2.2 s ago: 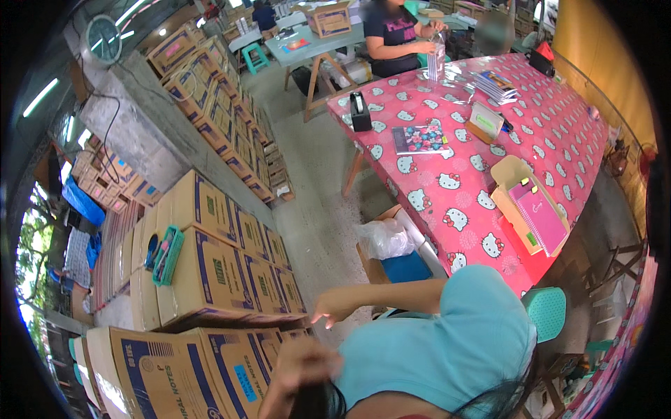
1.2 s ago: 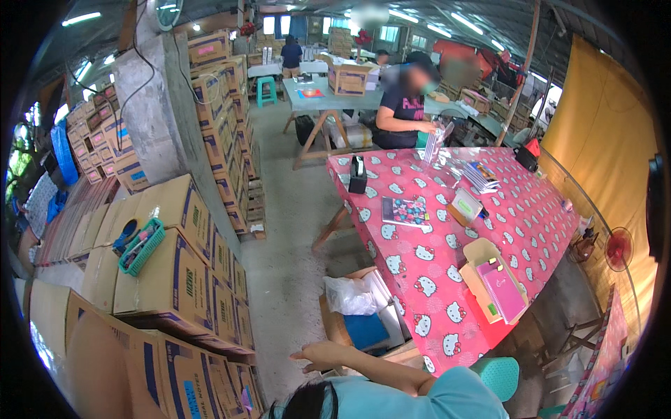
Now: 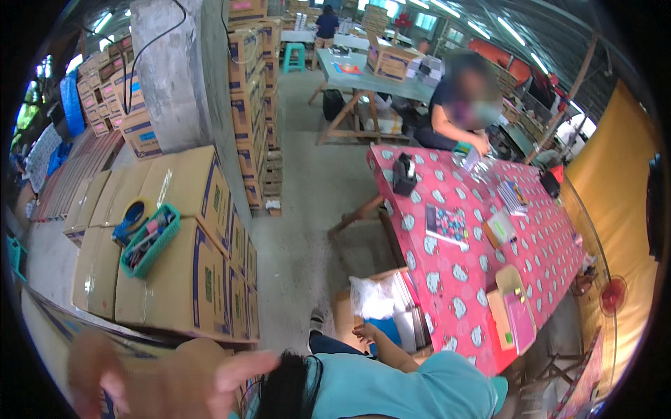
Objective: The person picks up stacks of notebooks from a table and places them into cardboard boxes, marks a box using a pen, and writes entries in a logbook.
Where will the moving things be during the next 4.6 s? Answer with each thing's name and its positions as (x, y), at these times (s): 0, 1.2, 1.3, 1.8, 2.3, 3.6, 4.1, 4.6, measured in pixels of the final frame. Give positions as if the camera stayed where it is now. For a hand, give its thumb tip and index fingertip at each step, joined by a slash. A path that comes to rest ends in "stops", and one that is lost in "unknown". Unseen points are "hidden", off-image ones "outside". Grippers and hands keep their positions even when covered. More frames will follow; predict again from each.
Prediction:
right hand: (350, 332)/(353, 330) (333, 173)/(334, 177) (340, 173)/(340, 177) (341, 132)/(341, 137) (304, 93)/(302, 96) (292, 30)/(291, 28) (299, 6)/(299, 3) unknown

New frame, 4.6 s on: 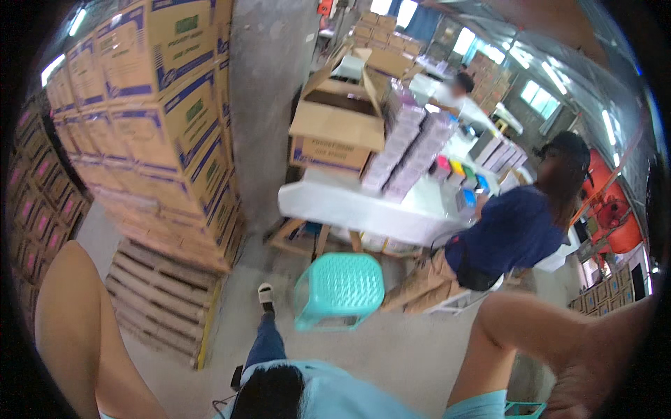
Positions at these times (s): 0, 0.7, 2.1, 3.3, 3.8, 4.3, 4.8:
open cardboard box: (335, 128) (340, 129) (377, 293) (389, 301) (376, 268) stops
left hand: (236, 287)/(267, 221) (294, 48)/(307, 48) (325, 267)/(345, 246) (327, 283)/(335, 278) (322, 230)/(331, 228) (391, 103)/(394, 118) (395, 106)/(399, 107)

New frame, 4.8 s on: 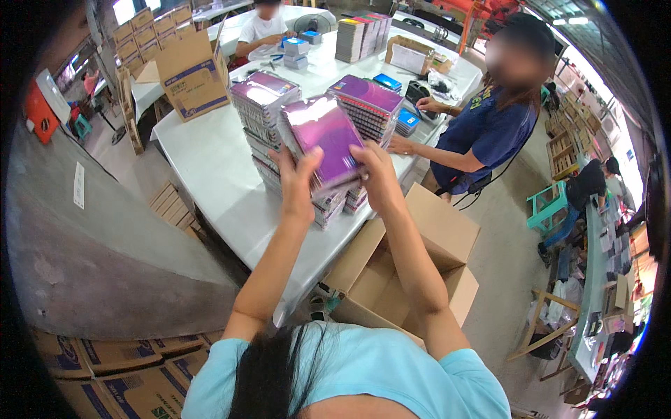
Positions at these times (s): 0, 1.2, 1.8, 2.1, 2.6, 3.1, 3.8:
wrapped purple notebook stack: (323, 145) (384, 260) (378, 264) stops
wrapped purple notebook stack: (370, 105) (370, 105) (370, 105) (368, 112) (451, 204) (432, 298) (400, 269)
left hand: (314, 153)/(302, 135) (356, 286)/(368, 255) (376, 240)/(355, 203) (368, 120)/(353, 126) (434, 214)/(412, 168) (424, 314)/(408, 264) (351, 279)/(365, 250)
right hand: (359, 146)/(350, 151) (394, 263)/(389, 263) (414, 217)/(415, 218) (391, 78)/(388, 83) (466, 214)/(454, 193) (440, 306)/(435, 295) (396, 273)/(400, 272)

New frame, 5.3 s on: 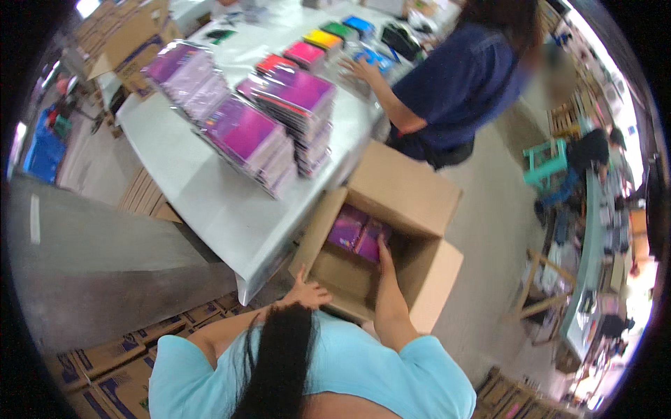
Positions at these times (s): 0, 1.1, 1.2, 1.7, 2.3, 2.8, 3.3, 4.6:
wrapped purple notebook stack: (247, 138) (223, 222) (238, 232) (371, 268) (328, 265) stops
wrapped purple notebook stack: (181, 71) (181, 71) (181, 71) (181, 71) (181, 71) (189, 77) (310, 159) (354, 276)
left hand: (319, 302)/(326, 299) (194, 233)/(217, 204) (205, 241)/(229, 212) (326, 278)/(304, 242) (307, 279)/(295, 252) (159, 108)/(167, 112) (253, 205)/(245, 123) (320, 270)/(306, 245)
right hand: (383, 235)/(385, 239) (296, 242)/(283, 203) (304, 242)/(305, 200) (391, 272)/(378, 266) (328, 269)/(328, 266) (173, 61)/(194, 62) (364, 173)/(336, 141) (358, 267)/(360, 271)

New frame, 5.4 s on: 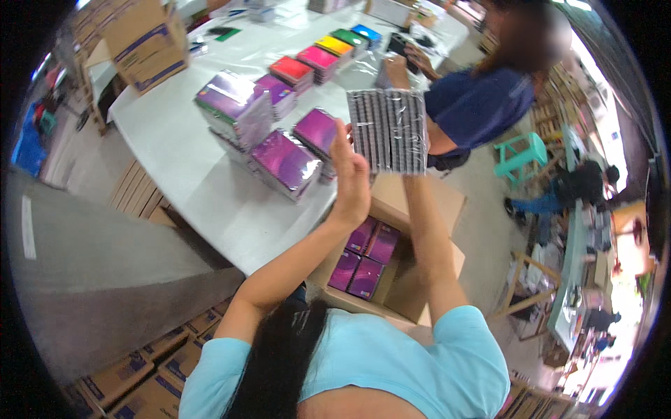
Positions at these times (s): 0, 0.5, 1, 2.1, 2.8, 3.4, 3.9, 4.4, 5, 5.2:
wrapped purple notebook stack: (388, 131) (385, 282) (407, 249) (402, 250) (407, 253) (400, 252) (400, 254) (406, 252) (406, 250) (410, 249)
left hand: (365, 154)/(336, 122) (386, 278)/(363, 246) (400, 248)/(388, 233) (340, 256)/(337, 224) (346, 258)/(342, 225) (344, 257)/(340, 224) (343, 259)/(340, 225) (344, 258)/(341, 225) (328, 257)/(336, 226) (332, 258)/(340, 226)
right hand: (416, 128)/(395, 115) (387, 282)/(395, 264) (408, 261)/(428, 243) (401, 256)/(397, 254) (400, 262)/(408, 273) (397, 273)/(389, 270) (385, 272)/(389, 270) (399, 256)/(396, 261) (381, 266)/(395, 260) (384, 273)/(403, 245)

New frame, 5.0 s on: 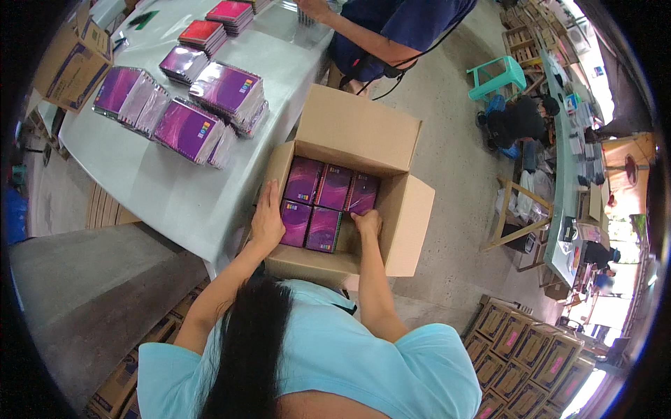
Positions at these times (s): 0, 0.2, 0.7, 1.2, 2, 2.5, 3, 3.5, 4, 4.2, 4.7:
wrapped purple notebook pack: (121, 93) (121, 93) (121, 93) (121, 93) (217, 101) (370, 240) (356, 236) (352, 235) hidden hidden hidden
wrapped purple notebook pack: (144, 106) (144, 106) (144, 106) (144, 106) (192, 115) (277, 191) (249, 212) (290, 211) (355, 238) (354, 235) hidden
left hand: (274, 216)/(272, 181) (278, 217)/(277, 180) (283, 214)/(278, 181) (176, 182)/(165, 175) (181, 122)/(164, 87) (277, 195)/(268, 164) (242, 214)/(238, 192) (277, 214)/(285, 201) (305, 227)/(304, 209) (288, 246)/(289, 229) (182, 157)/(187, 155)
right hand: (345, 214)/(361, 205) (350, 221)/(367, 188) (333, 215)/(335, 220) (291, 182)/(295, 173) (256, 86)/(241, 72) (351, 239)/(367, 214) (343, 244)/(358, 219) (338, 233)/(342, 223) (343, 249)/(362, 218) (345, 250)/(355, 227) (240, 125)/(244, 130)

